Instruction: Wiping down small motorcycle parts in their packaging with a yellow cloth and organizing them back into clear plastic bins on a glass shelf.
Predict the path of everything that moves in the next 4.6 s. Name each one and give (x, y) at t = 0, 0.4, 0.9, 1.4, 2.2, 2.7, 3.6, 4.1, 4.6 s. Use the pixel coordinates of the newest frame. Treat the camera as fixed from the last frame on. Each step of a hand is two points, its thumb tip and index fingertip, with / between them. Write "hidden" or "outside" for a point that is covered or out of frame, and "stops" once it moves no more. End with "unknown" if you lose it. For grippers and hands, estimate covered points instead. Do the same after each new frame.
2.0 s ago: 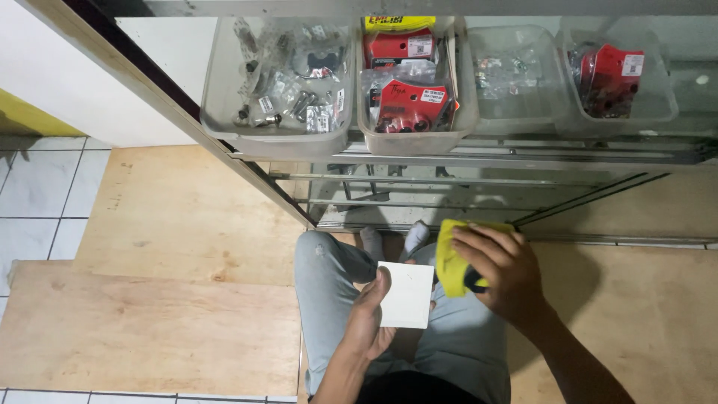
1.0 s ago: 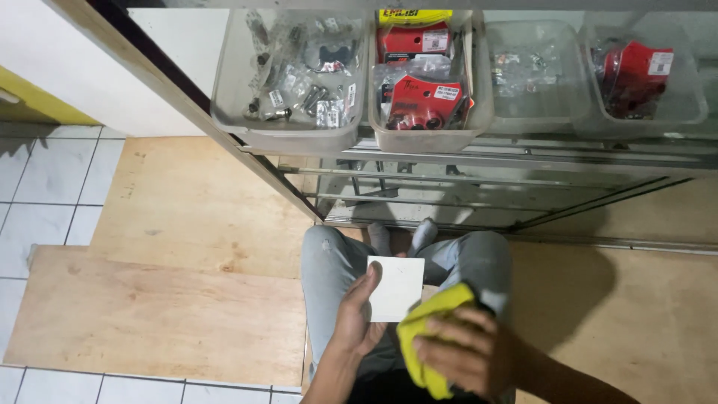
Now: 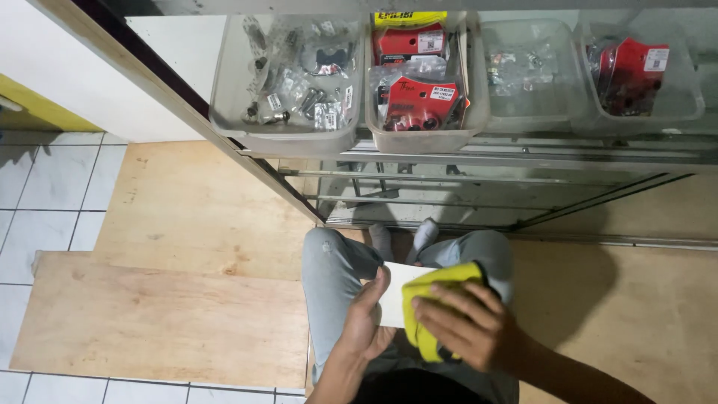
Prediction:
yellow cloth: (432, 305) (442, 294) (430, 268) (412, 316) (405, 326) (459, 242) (462, 273) (425, 296) (437, 334)
orange carded part pack with white back: (399, 294) (401, 290) (409, 300) (412, 281) (405, 282) (395, 281) (398, 281) (395, 291) (408, 299)
left hand: (381, 271)/(417, 269) (365, 263)/(412, 259) (386, 272)/(416, 274) (381, 272)/(420, 270) (369, 267)/(405, 274) (370, 270)/(395, 271) (356, 272)/(396, 263) (370, 278)/(405, 275) (411, 311)/(415, 301)
right hand: (429, 321)/(422, 315) (438, 305)/(436, 292) (429, 273)/(421, 264) (411, 334)/(403, 331) (402, 344)/(392, 341) (458, 245)/(463, 228) (471, 311)/(461, 265) (419, 308)/(415, 292) (437, 334)/(418, 298)

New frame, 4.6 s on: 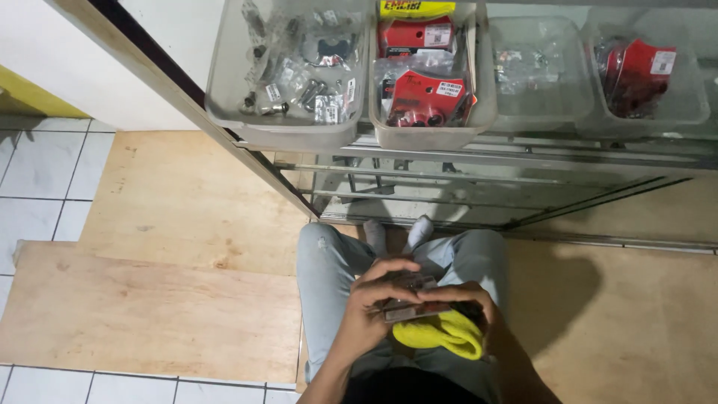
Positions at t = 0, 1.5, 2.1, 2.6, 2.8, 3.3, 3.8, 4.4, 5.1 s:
yellow cloth: (440, 334) (469, 244) (431, 285) (407, 309) (411, 296) (459, 243) (433, 308) (423, 282) (427, 285)
orange carded part pack with white back: (411, 299) (407, 294) (396, 283) (407, 263) (409, 255) (414, 288) (391, 293) (387, 273) (385, 260)
left hand: (413, 311)/(419, 301) (386, 276)/(408, 256) (388, 268)/(411, 249) (366, 260)/(407, 237) (370, 266)/(412, 243) (417, 317)/(417, 262) (403, 319)/(416, 283) (393, 286)/(394, 247) (392, 275)/(384, 242)
right hand: (440, 335)/(420, 298) (475, 262)/(470, 234) (425, 301)/(420, 289) (400, 334)/(395, 324) (405, 313)/(397, 301) (476, 248)/(463, 228) (426, 305)/(426, 284) (423, 278)/(427, 267) (425, 295)/(433, 268)

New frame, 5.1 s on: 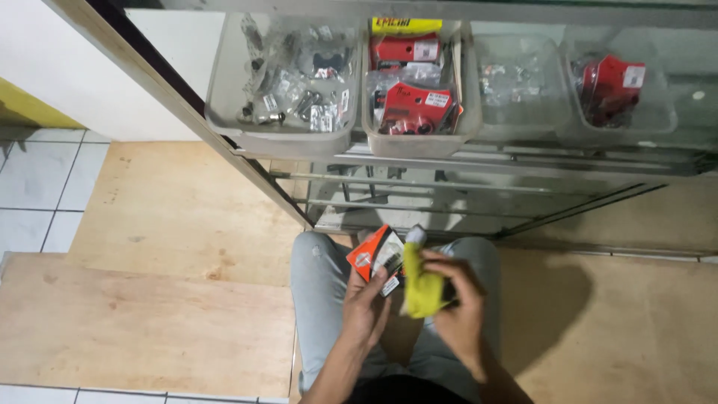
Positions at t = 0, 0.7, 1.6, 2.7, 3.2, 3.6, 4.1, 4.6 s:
yellow cloth: (421, 283) (415, 286) (410, 257) (416, 245) (417, 250) (416, 249) (432, 242) (404, 273)
orange carded part pack with white back: (379, 259) (487, 233) (642, 87) (603, 84) stops
small clear bag of metal parts: hidden hidden hidden hidden hidden (278, 62) (347, 255) (383, 249)
left hand: (386, 274)/(378, 242) (460, 231)/(443, 181) (651, 88)/(587, 97) (257, 78)/(249, 72) (246, 49)/(247, 54) (271, 71)/(270, 58) (339, 258)/(333, 242) (384, 259)/(390, 233)
right hand: (418, 293)/(426, 266) (418, 276)/(419, 256) (416, 258)/(417, 240) (424, 247)/(423, 235) (424, 252)/(420, 240) (423, 250)/(420, 237) (438, 246)/(439, 234) (399, 291)/(395, 282)

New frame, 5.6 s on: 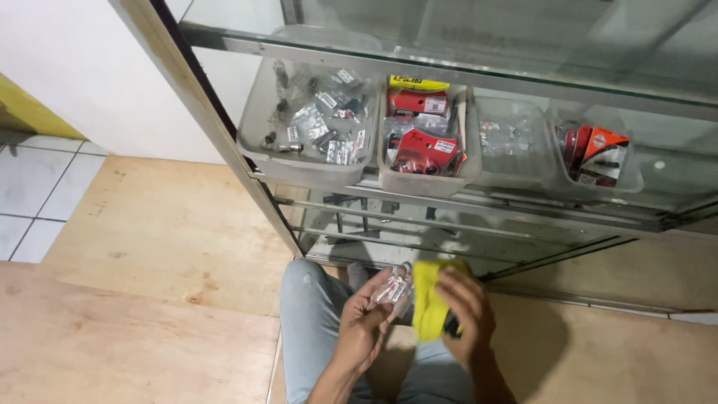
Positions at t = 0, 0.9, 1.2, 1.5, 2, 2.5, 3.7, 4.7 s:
yellow cloth: (433, 297) (402, 314) (431, 292) (400, 330) (442, 298) (432, 289) (440, 389) (429, 311)
small clear bag of metal parts: (393, 292) (397, 305) (399, 310) (389, 289) (390, 299) (395, 307) (412, 338) (411, 272)
left hand: (390, 313)/(393, 271) (396, 327)/(403, 281) (394, 330)/(403, 290) (384, 309)/(387, 270) (388, 318)/(390, 275) (390, 328)/(394, 284) (401, 358)/(410, 366) (405, 288)/(429, 268)
right hand: (436, 304)/(436, 287) (398, 329)/(392, 321) (446, 291)/(434, 283) (401, 354)/(391, 341) (452, 302)/(443, 289) (438, 290)/(434, 279) (431, 380)/(422, 356) (427, 325)/(425, 308)

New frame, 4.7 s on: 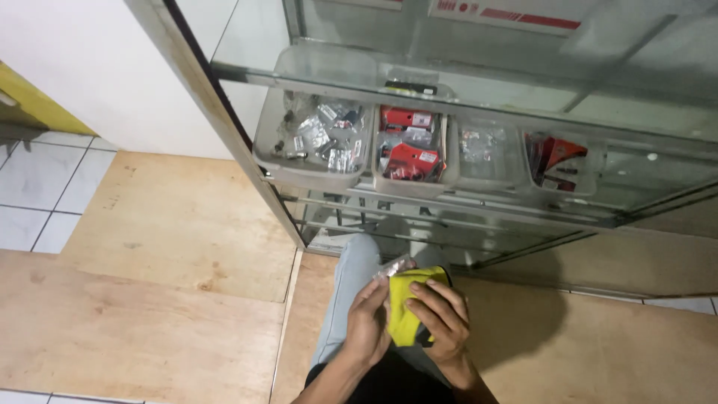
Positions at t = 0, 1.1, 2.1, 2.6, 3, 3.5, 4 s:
yellow cloth: (409, 303) (437, 267) (426, 267) (405, 271) (444, 255) (441, 253) (431, 262)
small clear bag of metal parts: (395, 269) (393, 245) (400, 263) (399, 258) (398, 253) (393, 250) (390, 251)
left hand: (389, 283)/(411, 267) (381, 249)/(400, 235) (396, 276)/(408, 261) (397, 282)/(412, 253) (389, 278)/(405, 242) (378, 250)/(400, 239) (374, 251)/(398, 244)
right hand: (407, 315)/(406, 301) (434, 263)/(445, 257) (420, 269)/(426, 261) (400, 284)/(394, 279) (450, 247)/(447, 247) (439, 248)/(445, 242) (425, 260)/(439, 252)

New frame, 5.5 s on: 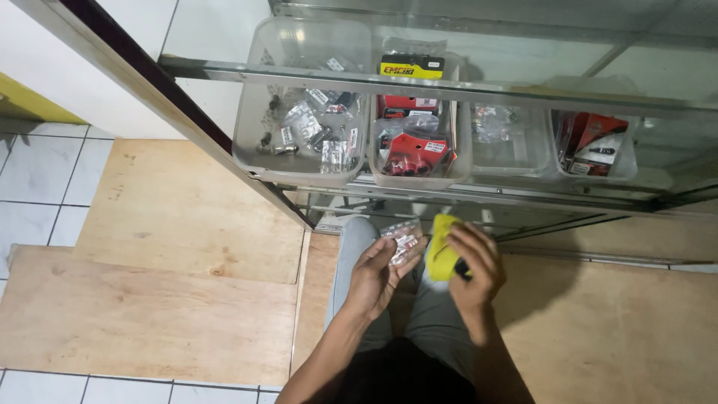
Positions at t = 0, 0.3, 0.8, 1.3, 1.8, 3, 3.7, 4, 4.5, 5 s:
yellow cloth: (444, 247) (416, 265) (406, 261) (420, 263) (435, 238) (449, 257) (410, 279) (432, 256) (421, 261) (415, 260)
small clear bag of metal parts: (404, 241) (407, 232) (403, 236) (398, 240) (398, 239) (400, 241) (402, 236) (398, 247) (402, 254) (395, 267)
left hand: (392, 243)/(403, 232) (403, 259)/(413, 242) (402, 250)/(410, 232) (403, 251)/(413, 229) (390, 244)/(402, 225) (385, 243)/(403, 231) (392, 256)/(406, 243) (385, 247)/(402, 239) (390, 247)/(406, 231) (396, 259)/(409, 240)
right hand: (457, 253)/(445, 239) (414, 279)/(403, 268) (405, 279)/(391, 261) (419, 266)/(416, 256) (448, 266)/(439, 226) (450, 252)/(454, 249) (398, 289)/(403, 281) (428, 255)/(434, 249) (419, 260)/(422, 253) (409, 260)/(411, 257)

